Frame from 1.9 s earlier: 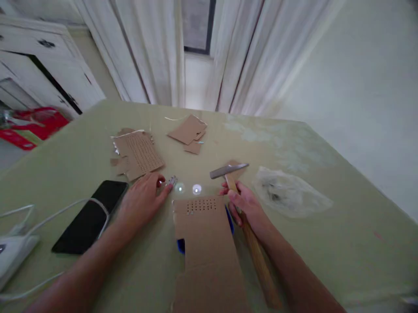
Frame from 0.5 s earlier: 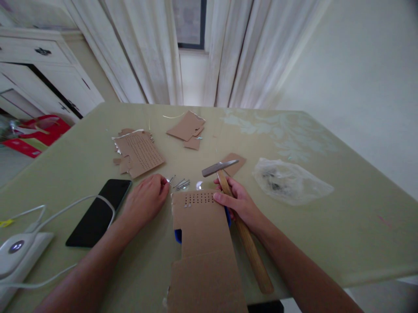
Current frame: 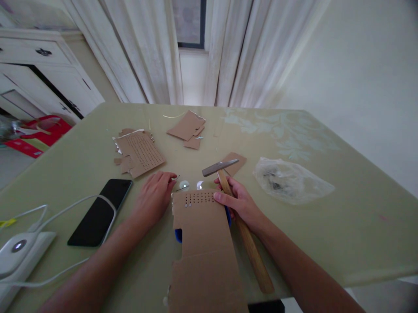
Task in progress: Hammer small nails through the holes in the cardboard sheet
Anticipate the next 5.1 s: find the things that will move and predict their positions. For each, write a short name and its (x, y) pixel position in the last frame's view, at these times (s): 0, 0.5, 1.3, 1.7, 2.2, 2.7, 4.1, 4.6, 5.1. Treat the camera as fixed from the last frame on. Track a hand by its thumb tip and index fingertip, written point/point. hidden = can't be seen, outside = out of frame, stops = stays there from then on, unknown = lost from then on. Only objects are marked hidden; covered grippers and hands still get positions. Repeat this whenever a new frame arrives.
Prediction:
small metal nail: hidden hidden hidden hidden (173, 172) (177, 197) (190, 199) (191, 200) (192, 202)
left hand: (174, 183)/(177, 181) (186, 202)/(192, 188) (170, 177)/(169, 178) (176, 189)/(172, 191) (172, 176)/(173, 172) (181, 197)/(187, 198) (189, 201)/(189, 202) (191, 201)/(191, 202) (193, 204)/(192, 206)

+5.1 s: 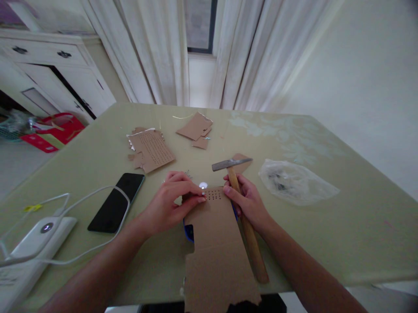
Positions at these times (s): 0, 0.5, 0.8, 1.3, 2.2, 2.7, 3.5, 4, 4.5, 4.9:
wooden-handled hammer: (244, 216) (285, 231) (279, 241) (296, 247) (268, 245) (254, 207) (250, 212) (245, 213) stops
small metal nail: hidden hidden hidden hidden hidden hidden (176, 175) (194, 187) (202, 195) (202, 195)
left hand: (205, 198)/(203, 199) (204, 201)/(207, 203) (204, 201)/(203, 204) (205, 203)/(207, 204) (208, 219)/(210, 193) (179, 166)/(179, 164) (173, 174)/(172, 178) (195, 187)/(196, 188) (204, 195)/(204, 198) (204, 195)/(204, 197)
right hand: (224, 184)/(224, 180) (239, 206)/(255, 223) (228, 209)/(241, 220) (227, 204)/(240, 215) (220, 212)/(228, 220) (242, 163)/(231, 164) (236, 171)/(226, 174) (229, 174)/(221, 177) stops

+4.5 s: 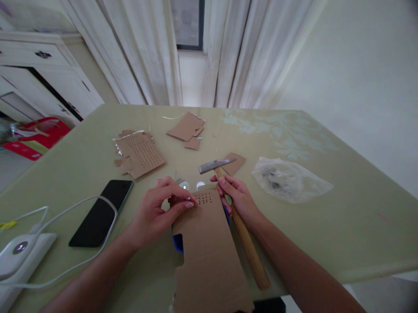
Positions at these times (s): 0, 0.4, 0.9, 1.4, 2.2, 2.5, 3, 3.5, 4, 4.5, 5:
wooden-handled hammer: (236, 218) (237, 219) (236, 218) (251, 216) (291, 280) (290, 282) (293, 281) (269, 267) (243, 219) (240, 223) (241, 227)
long perforated cardboard sheet: (206, 243) (206, 244) (207, 244) (209, 250) (211, 244) (213, 245) (210, 250) (211, 252) (207, 246) (207, 237) (206, 243)
left hand: (193, 201)/(194, 204) (193, 201)/(194, 203) (192, 200)/(195, 203) (197, 203)/(197, 205) (196, 202)/(198, 204) (198, 204)/(199, 206) (204, 218)/(204, 198) (206, 218)/(203, 200) (195, 225)/(199, 191) (195, 224)/(197, 192) (174, 179)/(176, 180)
right hand: (218, 178)/(211, 182) (218, 178)/(211, 182) (218, 179)/(211, 183) (228, 181)/(223, 183) (216, 213)/(236, 236) (213, 214)/(233, 233) (220, 214)/(240, 234) (213, 223)/(227, 237) (223, 174)/(219, 176) (212, 189)/(211, 192) (212, 190)/(212, 190)

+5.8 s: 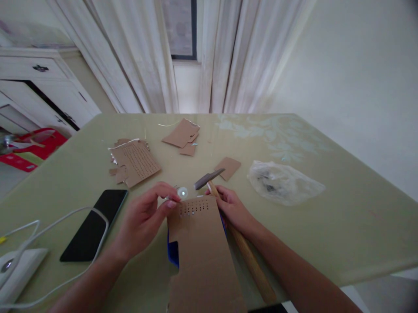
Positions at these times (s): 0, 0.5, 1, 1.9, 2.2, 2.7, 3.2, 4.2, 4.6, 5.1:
wooden-handled hammer: (235, 233) (234, 235) (233, 235) (233, 234) (234, 233) (322, 312) outside (300, 297) (277, 282) (260, 253)
long perforated cardboard sheet: (202, 250) (197, 255) (198, 255) (201, 258) (204, 265) stops
small metal nail: (171, 199) (187, 211) (188, 210) (192, 215) (196, 216) (196, 216) (196, 215) hidden hidden hidden
left hand: (172, 199)/(176, 202) (187, 212)/(193, 213) (188, 211)/(193, 212) (190, 214)/(195, 217) (194, 216)/(196, 221) (195, 217)/(196, 220) (195, 217)/(193, 221) (202, 234)/(200, 201) (203, 234)/(199, 199) (202, 235)/(197, 188)
right hand: (206, 196)/(206, 196) (201, 199)/(204, 201) (201, 200)/(204, 201) (202, 201)/(202, 198) (202, 198)/(203, 198) (229, 224)/(251, 245) (217, 235)/(229, 246) (218, 229)/(231, 241) (210, 230)/(219, 239) (206, 205)/(216, 219)

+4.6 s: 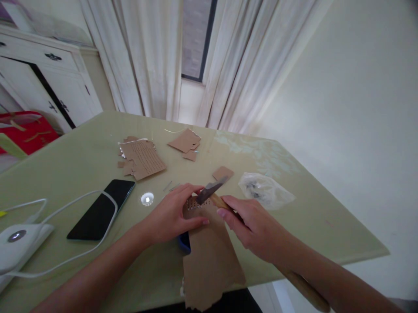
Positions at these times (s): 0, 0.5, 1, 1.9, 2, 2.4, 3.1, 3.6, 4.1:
wooden-handled hammer: (263, 243) (252, 226) (234, 216) stops
small metal nail: hidden hidden hidden (168, 183) (177, 177) (203, 199) (210, 208) stops
left hand: (206, 220)/(204, 194) (205, 221)/(202, 184) (201, 228)/(205, 204) (165, 184)/(163, 187) (175, 179)/(175, 177) (202, 197)/(202, 198) (206, 209)/(210, 210) stops
right hand: (217, 211)/(222, 220) (214, 193)/(219, 206) (221, 181)/(218, 186) (217, 185)/(213, 188) stops

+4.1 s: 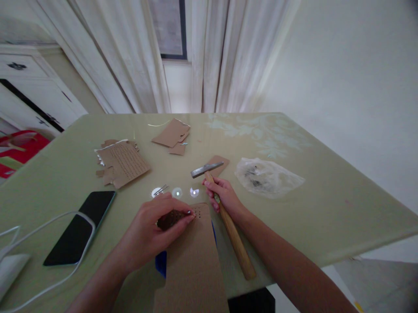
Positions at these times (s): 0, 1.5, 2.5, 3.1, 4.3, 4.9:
wooden-handled hammer: (226, 217) (226, 217) (228, 217) (294, 269) (270, 245) (276, 247)
long perforated cardboard sheet: (191, 257) (191, 258) (192, 262) (194, 266) (198, 264) (198, 264)
left hand: (188, 215)/(191, 216) (188, 216)/(192, 217) (192, 217)/(191, 220) (193, 218)/(194, 218) (193, 219)/(194, 223) (200, 232)/(199, 202)
right hand: (204, 182)/(204, 185) (204, 182)/(204, 185) (207, 178)/(203, 183) (227, 224)/(227, 219) (215, 218)/(216, 217) (217, 215)/(214, 211)

